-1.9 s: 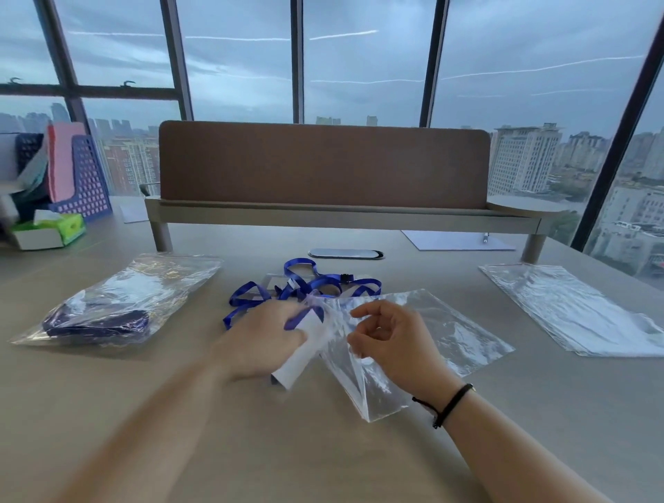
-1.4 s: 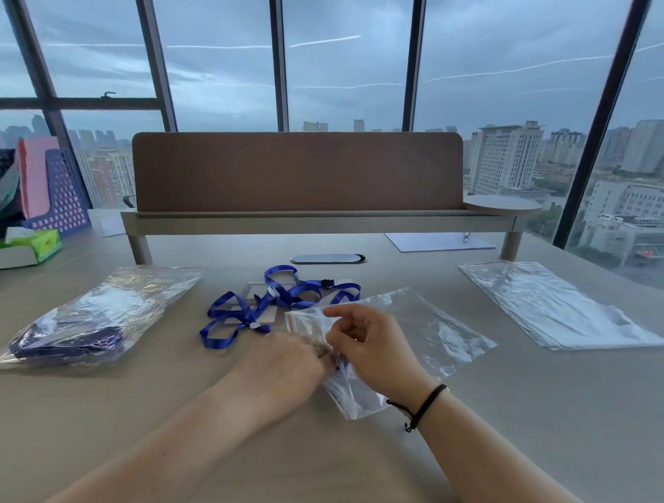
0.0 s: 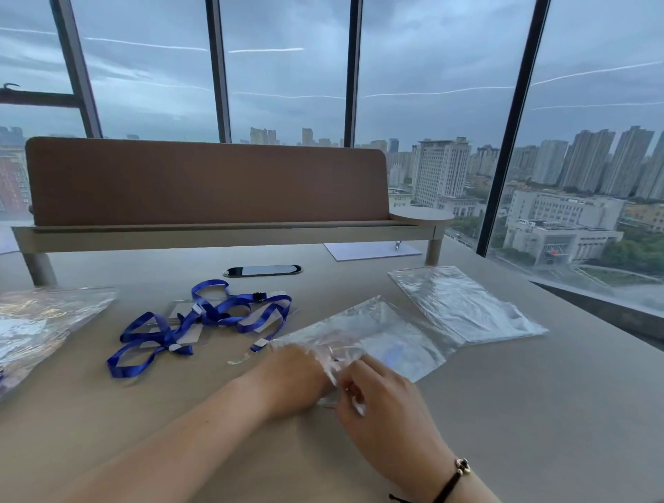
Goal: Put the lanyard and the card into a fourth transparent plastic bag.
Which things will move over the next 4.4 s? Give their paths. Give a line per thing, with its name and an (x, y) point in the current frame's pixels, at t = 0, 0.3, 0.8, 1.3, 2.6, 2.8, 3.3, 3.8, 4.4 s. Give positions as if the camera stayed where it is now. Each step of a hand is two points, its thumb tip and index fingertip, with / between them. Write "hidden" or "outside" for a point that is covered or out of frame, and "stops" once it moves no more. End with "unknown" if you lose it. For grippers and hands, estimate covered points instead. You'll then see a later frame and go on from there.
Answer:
transparent zip bag: (363, 342) (356, 345) (320, 355) (277, 375) (200, 416) (172, 408) (111, 353) outside outside
blue lanyard and white card bundle: (368, 355) (385, 346) (340, 340) (303, 351) (256, 375) (247, 381) (191, 386) outside outside
left hand: (319, 362)/(335, 368) (317, 375)/(311, 365) (330, 392)/(331, 365) (302, 424)/(302, 386) (185, 379)/(187, 387) (161, 372)/(166, 365) (57, 332)/(61, 339) outside outside
right hand: (344, 395)/(343, 393) (339, 408)/(339, 405) (354, 404)/(356, 397) (327, 414)/(331, 409) (172, 346)/(173, 318) (169, 332)/(183, 331) (155, 249)/(158, 252) (0, 171)/(8, 178) outside

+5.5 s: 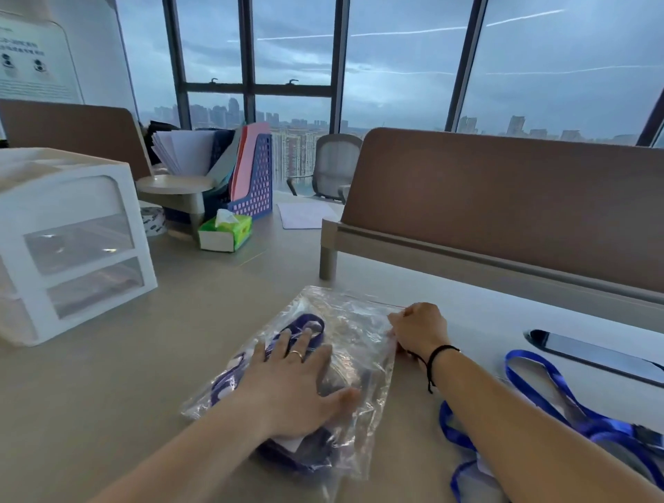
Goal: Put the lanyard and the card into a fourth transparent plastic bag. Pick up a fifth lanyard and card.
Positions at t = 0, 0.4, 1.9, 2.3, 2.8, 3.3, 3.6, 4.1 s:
blue lanyard and white card bundle: (270, 363) (270, 369) (284, 375) stops
blue lanyard with white clasp: (459, 446) (459, 446) (459, 446) outside outside outside outside (641, 473)
left hand: (358, 388)/(330, 337) (375, 389)/(354, 337) outside outside outside (588, 473)/outside outside outside
right hand: (396, 320)/(396, 330) (426, 339)/(428, 338) outside outside outside outside outside outside

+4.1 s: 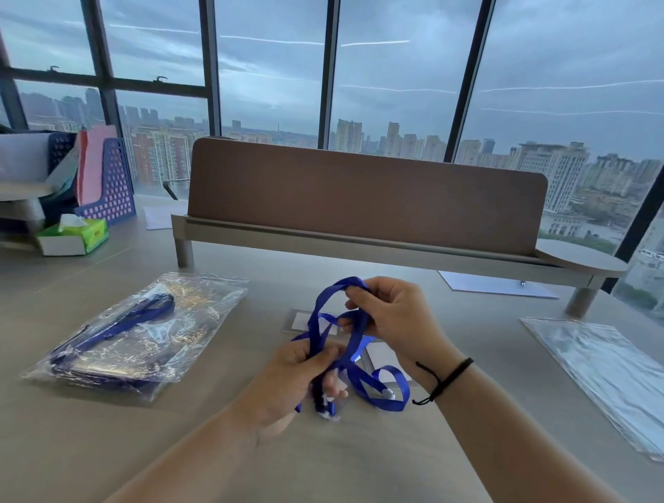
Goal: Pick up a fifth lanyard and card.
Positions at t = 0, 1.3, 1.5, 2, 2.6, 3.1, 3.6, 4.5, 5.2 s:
blue lanyard with white clasp: (334, 327) (301, 378) (303, 378) (305, 372) (308, 380) (322, 381) (385, 385) (520, 366) (520, 370)
white card in clear sleeve: (386, 361) (386, 361) (396, 358) (406, 365) (339, 362) (351, 366) (518, 385) (646, 313) (625, 299)
transparent zip bag with red seal: (610, 373) (610, 373) (610, 373) (610, 373) (610, 373) (610, 373) (610, 373) (645, 393) (623, 395)
left hand: (337, 346)/(346, 370) (313, 347)/(320, 335) (314, 348)/(321, 335) (308, 342)/(316, 330) (317, 345)/(330, 344) (309, 321)/(356, 343) (407, 350)/(415, 334) (543, 329)/(554, 318) (537, 324)/(546, 308)
right hand: (352, 291)/(347, 297) (385, 338)/(405, 359) (382, 342)/(409, 352) (366, 367)/(402, 351) (339, 356)/(340, 352) (334, 361)/(349, 367) (413, 355)/(428, 356) (585, 321)/(587, 327) (584, 323)/(579, 325)

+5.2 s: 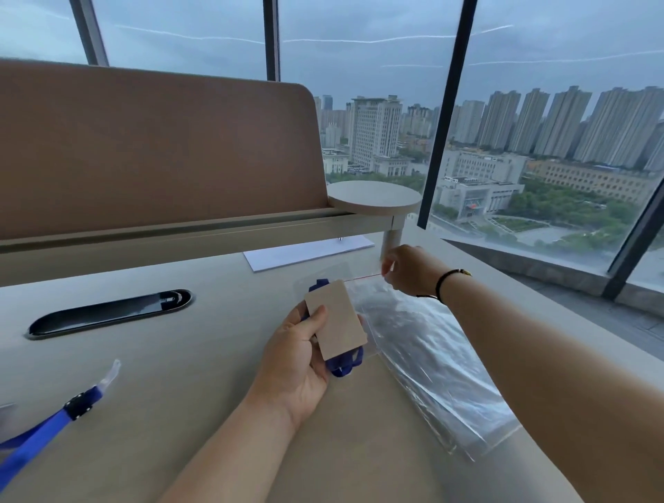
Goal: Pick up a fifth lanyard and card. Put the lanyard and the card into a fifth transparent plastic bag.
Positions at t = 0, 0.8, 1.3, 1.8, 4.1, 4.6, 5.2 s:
blue lanyard with white clasp: (340, 353) outside outside outside (215, 426) outside outside
white card in clear sleeve: (336, 319) outside outside outside (186, 444) outside outside
transparent zip bag with red seal: (431, 358) outside outside outside outside outside hidden
left hand: (327, 308)/(335, 281) outside outside outside outside unknown
right hand: (390, 274)/(385, 279) outside outside outside outside unknown

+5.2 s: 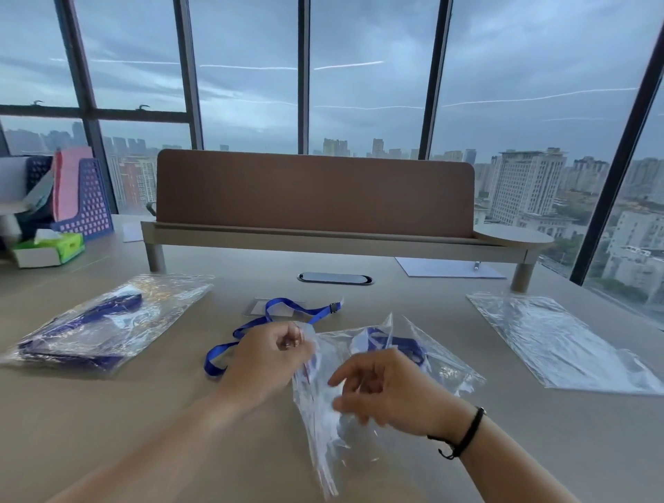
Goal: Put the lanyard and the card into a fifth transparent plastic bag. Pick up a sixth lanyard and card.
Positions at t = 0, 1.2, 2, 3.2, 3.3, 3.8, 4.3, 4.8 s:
blue lanyard with white clasp: (394, 347) (338, 406) (10, 336) (123, 348) (124, 348) (106, 332) (104, 326) (104, 326)
white card in clear sleeve: (376, 347) (332, 427) (41, 342) hidden hidden hidden hidden hidden
transparent zip bag with red seal: (373, 389) (290, 352) (23, 263) (132, 331) (133, 332) (116, 315) stops
blue lanyard with black buckle: (290, 313) (290, 313) (290, 313) (290, 313) (290, 313) (290, 313) (290, 313) (284, 329)
left hand: (312, 342)/(305, 357) (217, 297)/(215, 293) outside (126, 277)/(130, 270) (126, 279)/(132, 273) (179, 289)/(181, 282) (268, 334)/(268, 328) (277, 375)/(279, 334)
right hand: (331, 402)/(331, 387) (319, 208)/(336, 207) (121, 183)/(139, 176) (205, 274)/(205, 270) (206, 276)/(205, 272) (194, 277)/(200, 272) (278, 319)/(282, 313) (284, 367)/(293, 354)

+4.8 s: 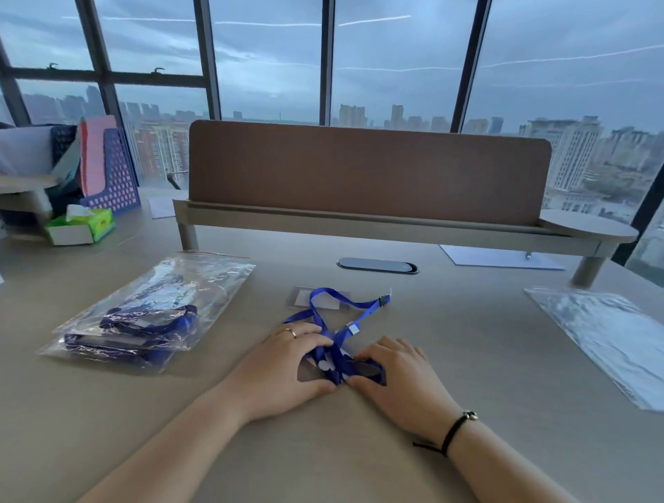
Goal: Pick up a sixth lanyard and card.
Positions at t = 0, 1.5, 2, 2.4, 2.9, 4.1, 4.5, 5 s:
blue lanyard with black buckle: (337, 327) (284, 327) (281, 334) (280, 324) (275, 338) (290, 338) (322, 328) (455, 336)
white card in clear sleeve: (316, 299) (316, 299) (316, 299) (316, 299) (320, 306) (295, 325) (335, 323) (485, 329)
left hand: (339, 385)/(336, 335) (256, 293)/(291, 294) (298, 314)/(308, 318) (282, 315)/(291, 314) (270, 317)/(286, 314) (295, 319)/(314, 317) (335, 315)/(353, 310) (482, 335)/(495, 321)
right hand: (346, 375)/(350, 358) (325, 333)/(323, 340) (302, 324)/(298, 333) (302, 303)/(304, 307) (318, 318)/(341, 289) (298, 327)/(309, 330) (336, 333)/(331, 336) (481, 344)/(475, 342)

